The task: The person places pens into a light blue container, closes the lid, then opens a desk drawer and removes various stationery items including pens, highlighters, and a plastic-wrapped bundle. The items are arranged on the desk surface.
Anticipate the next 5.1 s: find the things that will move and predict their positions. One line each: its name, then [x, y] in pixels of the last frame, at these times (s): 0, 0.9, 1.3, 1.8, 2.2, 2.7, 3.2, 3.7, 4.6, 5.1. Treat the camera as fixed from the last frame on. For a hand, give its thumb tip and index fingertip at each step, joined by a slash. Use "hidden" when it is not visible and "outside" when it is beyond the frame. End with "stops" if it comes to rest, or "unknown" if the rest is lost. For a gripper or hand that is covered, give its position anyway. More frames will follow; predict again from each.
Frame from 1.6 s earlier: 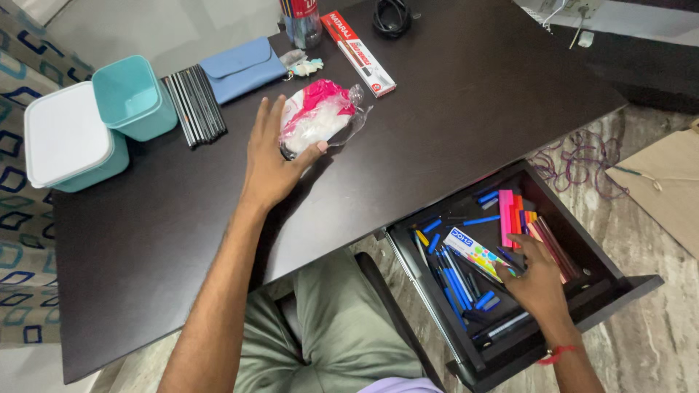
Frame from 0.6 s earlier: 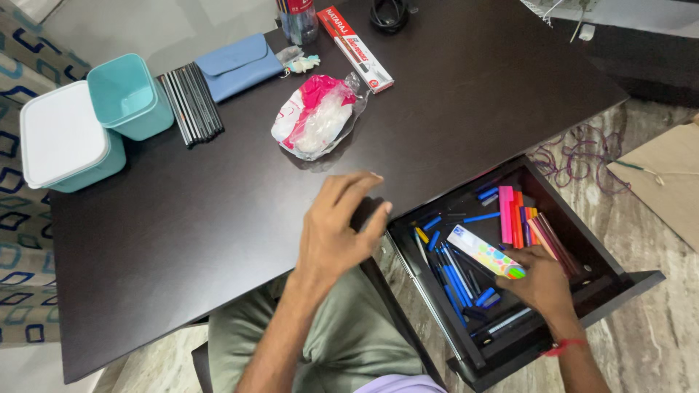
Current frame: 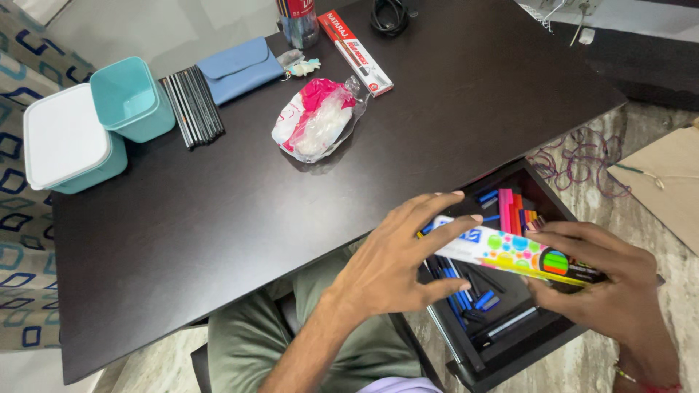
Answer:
colorful DOMS neon pencil box: [513, 254] [402, 145] [425, 157] [424, 161] [426, 175] [427, 104] [364, 46] [344, 40] [365, 49] [365, 49]
left hand: [463, 288]/[473, 221] [376, 176]/[356, 146] [382, 194]/[369, 156] [381, 196]/[369, 160] [373, 193]/[362, 152] [354, 178]/[331, 133] [362, 183]/[355, 153] [367, 183]/[365, 158] [374, 184]/[373, 170] [388, 192]/[387, 180]
right hand: [532, 279]/[533, 233] [504, 212]/[525, 176] [487, 160]/[505, 124] [491, 161]/[509, 142] [500, 182]/[517, 161] [484, 125]/[502, 115] [384, 66]/[406, 67] [359, 71]/[374, 69] [476, 196]/[486, 192] [488, 284]/[494, 264]

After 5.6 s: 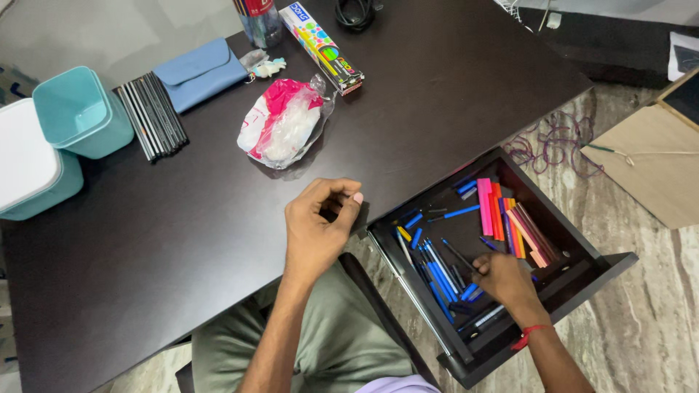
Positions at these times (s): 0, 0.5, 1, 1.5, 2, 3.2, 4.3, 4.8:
black pen with blue tip: [463, 259] [483, 245] [411, 239] [298, 194] [207, 206] [204, 219] stops
bunch of mostly blue pens: [439, 273] [439, 273] [439, 273] [439, 273] [439, 273] [430, 259] [408, 278] [406, 273]
left hand: [357, 197]/[355, 184] [398, 242]/[393, 211] [424, 253]/[416, 227] [310, 189]/[298, 174] [221, 206]/[196, 205] [422, 240]/[439, 235] [406, 242]/[424, 244] [408, 250]/[419, 244]
right hand: [477, 280]/[480, 264] [487, 259]/[482, 254] [419, 276]/[419, 262] [450, 253]/[454, 243] [448, 267]/[453, 253] [437, 266]/[438, 250] [451, 261]/[450, 253] [443, 263]/[448, 250]

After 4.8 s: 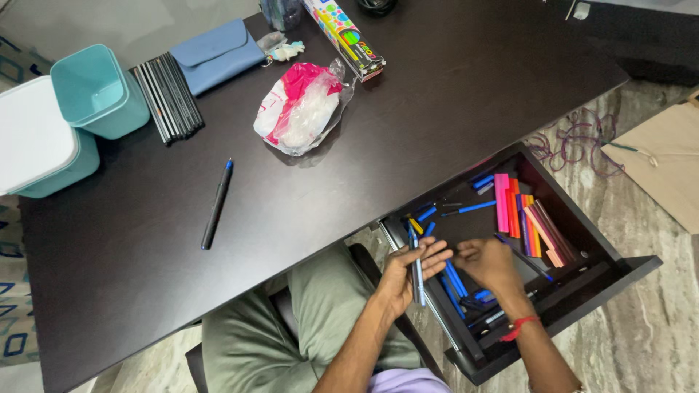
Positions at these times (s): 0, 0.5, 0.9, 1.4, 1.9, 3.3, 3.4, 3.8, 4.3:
bunch of mostly blue pens: [417, 267] [414, 270] [418, 267] [415, 278] [399, 268] [407, 274] stops
left hand: [421, 245]/[433, 239] [408, 238]/[429, 236] [409, 236]/[431, 234] [416, 239]/[432, 238] [402, 235]/[395, 216] [410, 233]/[417, 232] stops
right hand: [455, 259]/[461, 246] [447, 268]/[461, 257] [463, 254]/[464, 253] [437, 261]/[436, 246] [445, 277]/[451, 263] [442, 275]/[446, 263] [444, 278]/[448, 265] [454, 282]/[468, 272] [463, 276]/[470, 268]

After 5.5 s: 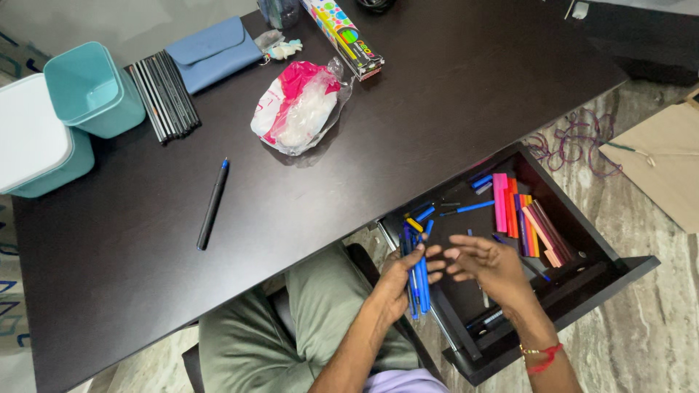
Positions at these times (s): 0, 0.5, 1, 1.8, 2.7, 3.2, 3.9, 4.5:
bunch of mostly blue pens: [417, 277] [408, 274] [408, 274] [413, 277] [403, 272] [414, 276] stops
white and light blue pen: hidden hidden [446, 258] [418, 266] [394, 270] [406, 281] stops
left hand: [419, 248]/[426, 242] [414, 242]/[404, 220] [409, 238]/[399, 219] [379, 231]/[425, 230] [410, 243]/[399, 216] [418, 247]/[412, 222] [404, 237]/[414, 224] [421, 254]/[416, 224]
right hand: [456, 257]/[451, 242] [434, 273]/[439, 256] [443, 266]/[453, 253] [421, 279]/[421, 268] [476, 271]/[492, 267] [470, 269]/[483, 269] [423, 281]/[424, 271] [463, 278]/[477, 275]

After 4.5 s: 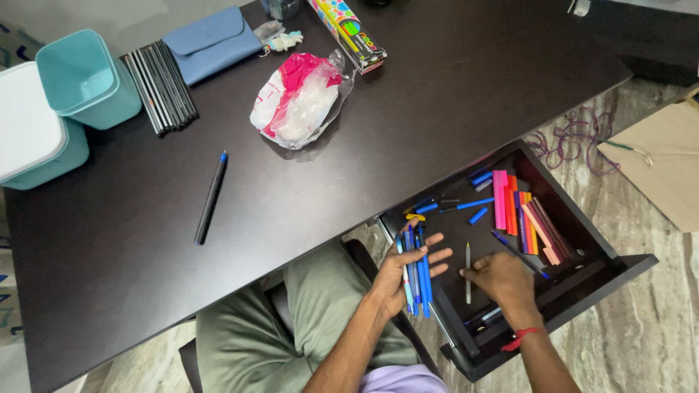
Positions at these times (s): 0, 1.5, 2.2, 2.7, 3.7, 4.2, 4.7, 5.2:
bunch of mostly blue pens: [416, 273] [416, 273] [418, 275] [420, 274] [322, 195] [238, 162] [234, 168] [209, 193]
white and light blue pen: [406, 278] [408, 278] [407, 279] [409, 278] [308, 200] [262, 197] [221, 195] [183, 193]
gray pen with dark blue ends: [520, 254] [499, 259] [457, 273] [434, 273] hidden hidden hidden hidden
left hand: [424, 249]/[419, 220] [431, 248]/[422, 223] [416, 234]/[425, 226] [438, 254]/[430, 230] [336, 192]/[311, 153] [213, 140]/[199, 133] [184, 135]/[195, 122] [124, 171]/[155, 154]
right hand: [464, 275]/[477, 271] [496, 262]/[502, 252] [451, 262]/[450, 253] [467, 250]/[467, 239] [343, 213]/[337, 166] [245, 181]/[240, 156] [225, 178]/[239, 145] [211, 183]/[228, 145]

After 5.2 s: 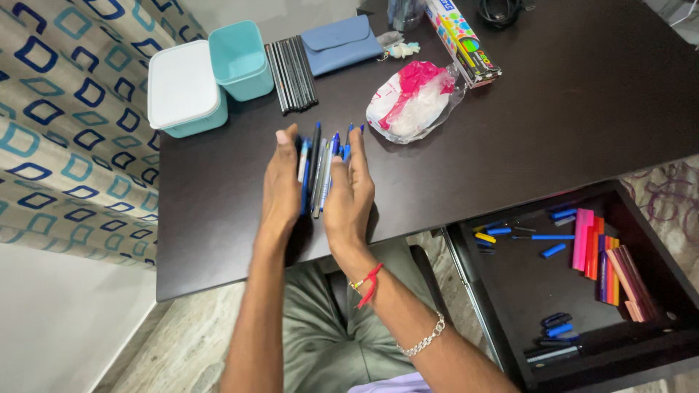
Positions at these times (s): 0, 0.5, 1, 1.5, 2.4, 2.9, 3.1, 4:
white and light blue pen: [303, 166] [317, 162] [321, 172] stops
blue pen with dark grip: [545, 237] [545, 237] [545, 237] [545, 237] [545, 237] [545, 237] [548, 243] [541, 273]
left hand: [280, 137]/[292, 129] [296, 136]/[287, 123] [293, 140]/[290, 127] [329, 163]/[328, 153] [542, 281]/[543, 274] [528, 298]/[527, 286] [525, 292]/[526, 281] [537, 295]/[530, 267]
right hand: [340, 161]/[356, 133] [348, 145]/[340, 125] [365, 146]/[355, 130] [406, 163]/[396, 151] [560, 276]/[554, 270] [551, 274]/[555, 259] [552, 252]/[551, 235] [549, 278]/[546, 270]

